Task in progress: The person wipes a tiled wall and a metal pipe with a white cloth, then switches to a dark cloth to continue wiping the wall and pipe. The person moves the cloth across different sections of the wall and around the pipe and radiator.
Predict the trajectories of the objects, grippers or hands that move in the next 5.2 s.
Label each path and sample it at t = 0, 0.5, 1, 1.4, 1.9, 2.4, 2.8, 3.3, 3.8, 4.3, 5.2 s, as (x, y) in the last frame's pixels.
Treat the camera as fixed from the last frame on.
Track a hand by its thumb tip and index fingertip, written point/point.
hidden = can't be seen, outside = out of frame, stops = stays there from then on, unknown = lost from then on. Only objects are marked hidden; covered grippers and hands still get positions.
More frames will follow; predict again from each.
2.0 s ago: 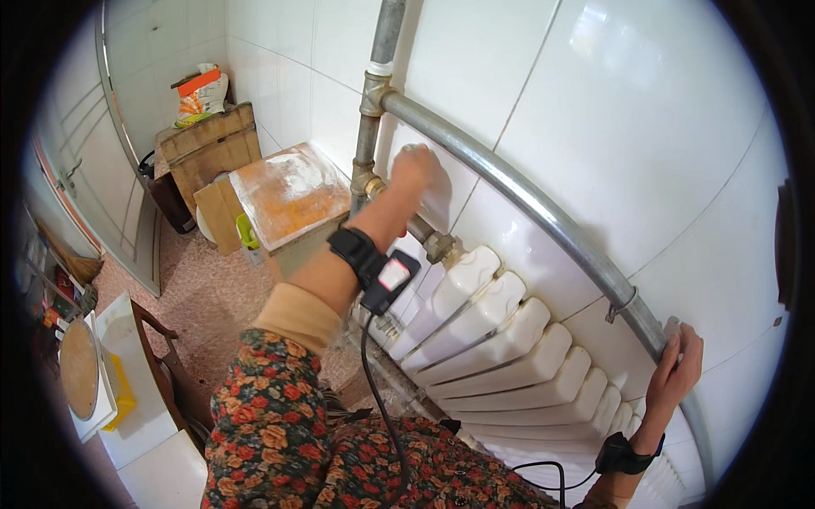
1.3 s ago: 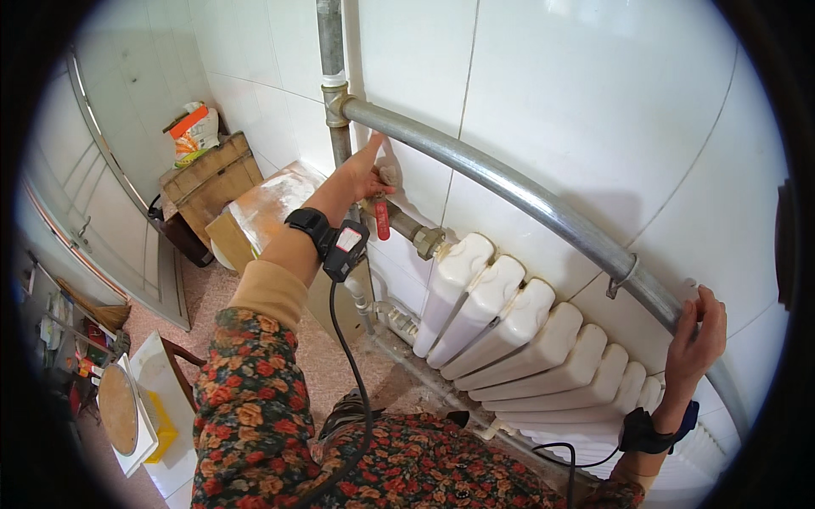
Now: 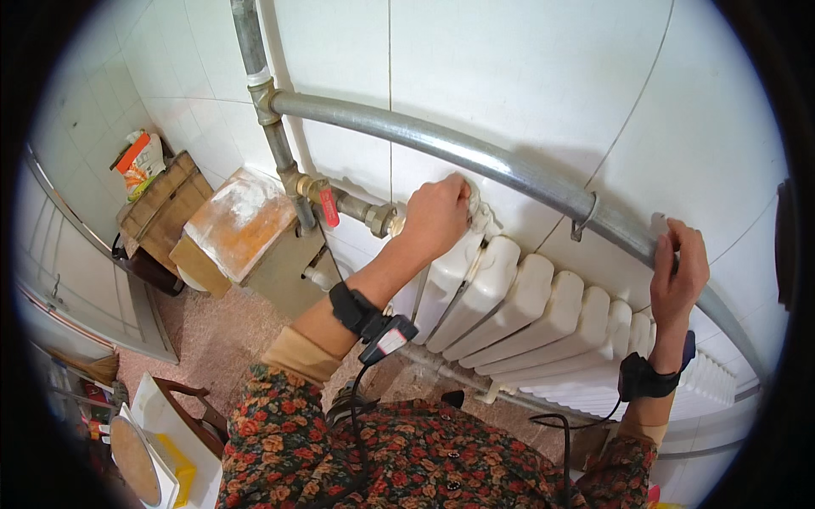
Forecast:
white cloth: (479, 211) (482, 186) (433, 177) (525, 212) (474, 201) (442, 100) (487, 133) (540, 159) (561, 171) (529, 146) (348, 101)
left hand: (453, 199)/(451, 192) (460, 178)/(454, 178) (415, 172)/(412, 175) (505, 195)/(498, 198) (461, 199)/(456, 201) (432, 75)/(429, 74) (478, 116)/(476, 112) (552, 143)/(504, 157) (353, 45)/(391, 59) (265, 120)/(297, 110) (214, 136)/(238, 130)
right hand: (667, 235)/(671, 220) (664, 234)/(668, 222) (658, 234)/(664, 223) (670, 252)/(677, 242) (478, 288)/(476, 271) (638, 259)/(651, 245) (522, 297)/(518, 265) (481, 235)/(509, 192) (496, 216)/(526, 193) (475, 196)/(489, 173) (358, 167)/(356, 133)

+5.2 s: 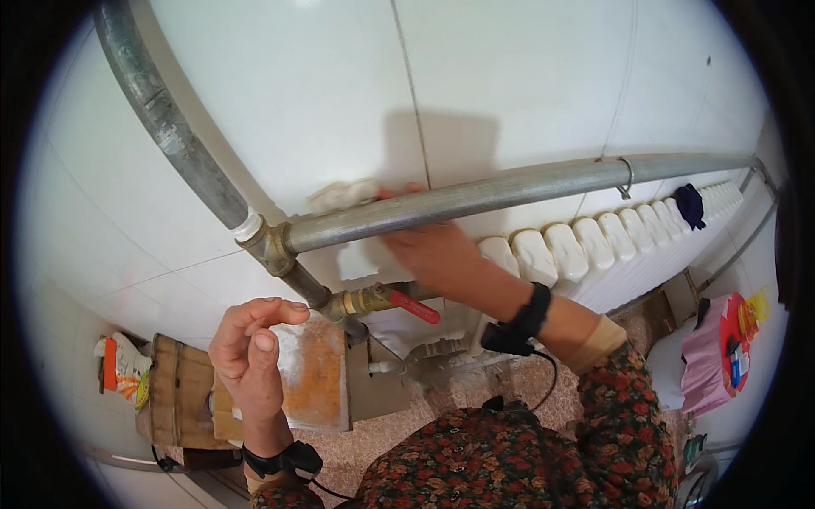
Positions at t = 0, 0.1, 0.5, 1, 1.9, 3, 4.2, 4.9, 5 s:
white cloth: (344, 195) (302, 207) (525, 155) (551, 154) (635, 135) (693, 138) (684, 143) (679, 141) (639, 90)
left hand: (266, 335)/(276, 304) (278, 335)/(286, 302) (315, 288)/(319, 266) (446, 215)/(443, 201) (448, 164)/(438, 158) (438, 167)/(420, 159) (430, 162)/(418, 159) (454, 173)/(441, 172) (453, 173)/(442, 173)
right hand: (401, 253)/(379, 223) (362, 253)/(339, 226) (511, 223)/(518, 189) (552, 218)/(559, 189) (624, 181)/(626, 163) (670, 170)/(670, 160) (667, 178)/(676, 160) (680, 180)/(687, 164) (650, 131)/(647, 111)

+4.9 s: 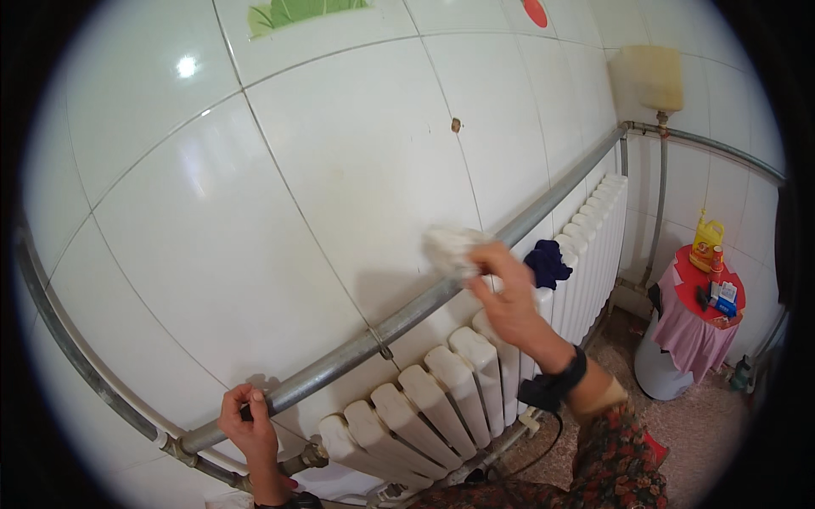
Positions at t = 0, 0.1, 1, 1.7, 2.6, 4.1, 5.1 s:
white cloth: (452, 249) (382, 238) (375, 41) (371, 6) (253, 49) outside outside
left hand: (254, 391)/(252, 391) (254, 392)/(252, 392) (259, 391)/(258, 383) (255, 389)/(253, 385) (258, 387)/(256, 382) (236, 383)/(239, 388) (237, 383)/(239, 389)
right hand: (475, 282)/(471, 265) (413, 265)/(396, 254) (376, 51)/(378, 48) (382, 16)/(378, 12) (269, 53)/(265, 49) (344, 8)/outside outside

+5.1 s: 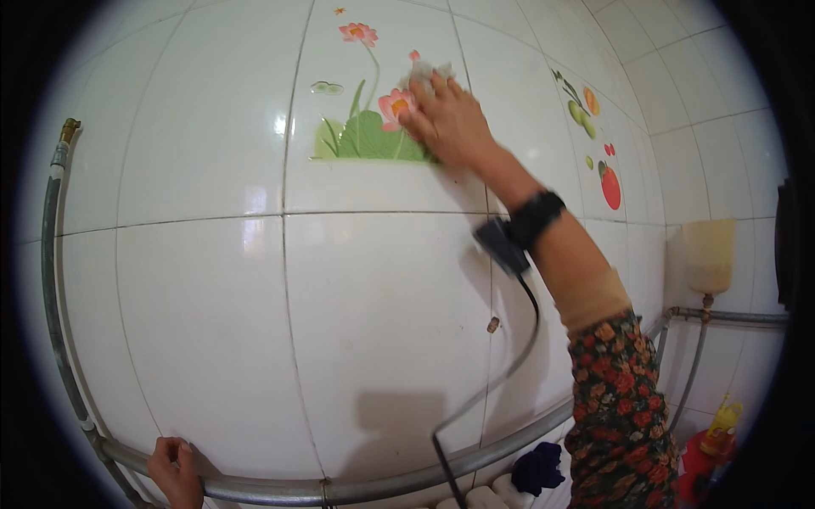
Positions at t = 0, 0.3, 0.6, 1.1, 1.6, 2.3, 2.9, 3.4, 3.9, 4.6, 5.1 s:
white cloth: (428, 75) (411, 64) (411, 142) (393, 82) (374, 33) (347, 33) (306, 141) (310, 78) (491, 100) (498, 72) (398, 31)
left hand: (180, 445)/(180, 450) (180, 444)/(180, 451) (183, 444)/(182, 451) (182, 446)/(182, 452) (184, 446)/(183, 452) (185, 448)/(184, 452) (188, 449)/(186, 451) (185, 450)/(182, 451) (188, 446)/(188, 449) (214, 447)/(210, 448) (212, 450)/(206, 454)
right hand: (407, 119)/(414, 84) (392, 105)/(402, 73) (399, 209)/(409, 157) (369, 141)/(380, 96) (351, 77)/(364, 51) (320, 70)/(338, 42) (301, 220)/(305, 160) (291, 140)/(307, 91) (457, 126)/(465, 110) (468, 91)/(469, 82) (374, 69)/(377, 52)

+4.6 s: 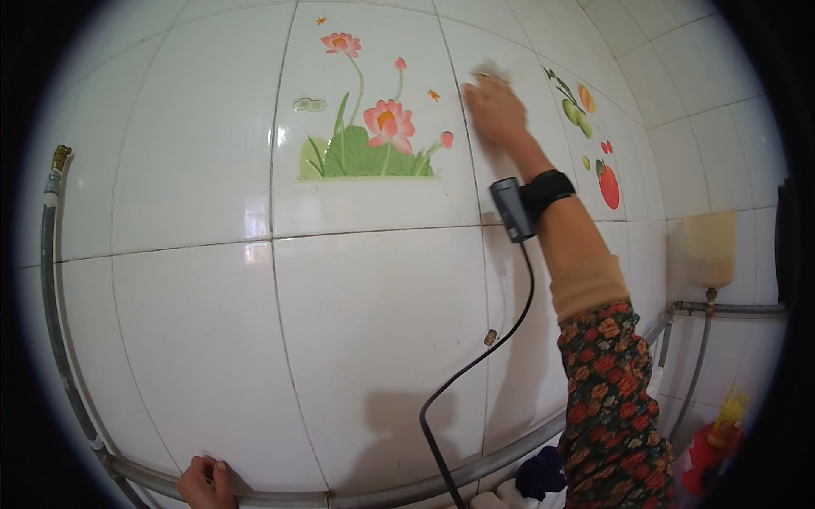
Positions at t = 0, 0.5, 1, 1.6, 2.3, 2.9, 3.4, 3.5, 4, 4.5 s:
white cloth: (489, 74) (383, 38) (300, 35) (329, 84) (273, 67) (374, 6) (304, 1) outside outside (458, 23)
left hand: (220, 463)/(217, 464) (218, 466)/(213, 469) (224, 467)/(221, 470) (232, 471)/(230, 475) (232, 474)/(231, 476) (229, 475)/(226, 476) stops
right hand: (458, 96)/(460, 86) (360, 79)/(363, 61) (276, 76)/(294, 46) (329, 139)/(335, 102) (266, 112)/(279, 80) (364, 34)/(366, 24) (302, 29)/(305, 21) (333, 25)/(337, 15) (354, 28)/(356, 20) (432, 36)/(442, 29)

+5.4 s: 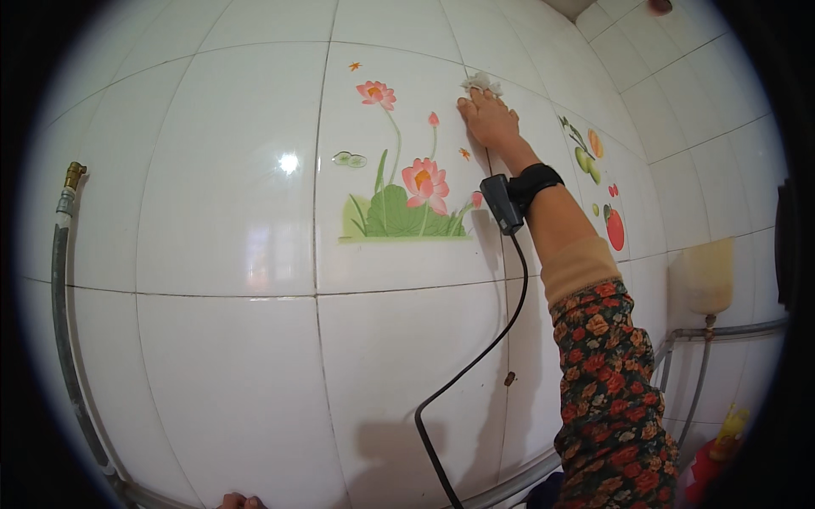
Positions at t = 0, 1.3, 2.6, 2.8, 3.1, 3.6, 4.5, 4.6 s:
white cloth: (481, 84) (381, 104) (476, 94) (418, 121) (463, 113) (518, 150) (466, 96) (465, 93)
left hand: (252, 501)/(247, 502) (256, 502)/(253, 504) (256, 503)/(254, 505) (258, 504)/(255, 505) (259, 505)/(255, 503) (254, 500)/(252, 495) (355, 502)/(342, 501) (356, 501)/(343, 500)
right hand: (458, 103)/(464, 95) (372, 150)/(381, 119) (449, 116)/(460, 103) (409, 166)/(417, 134) (436, 151)/(445, 123) (502, 188)/(510, 160) (461, 125)/(460, 110) (465, 127)/(461, 115)

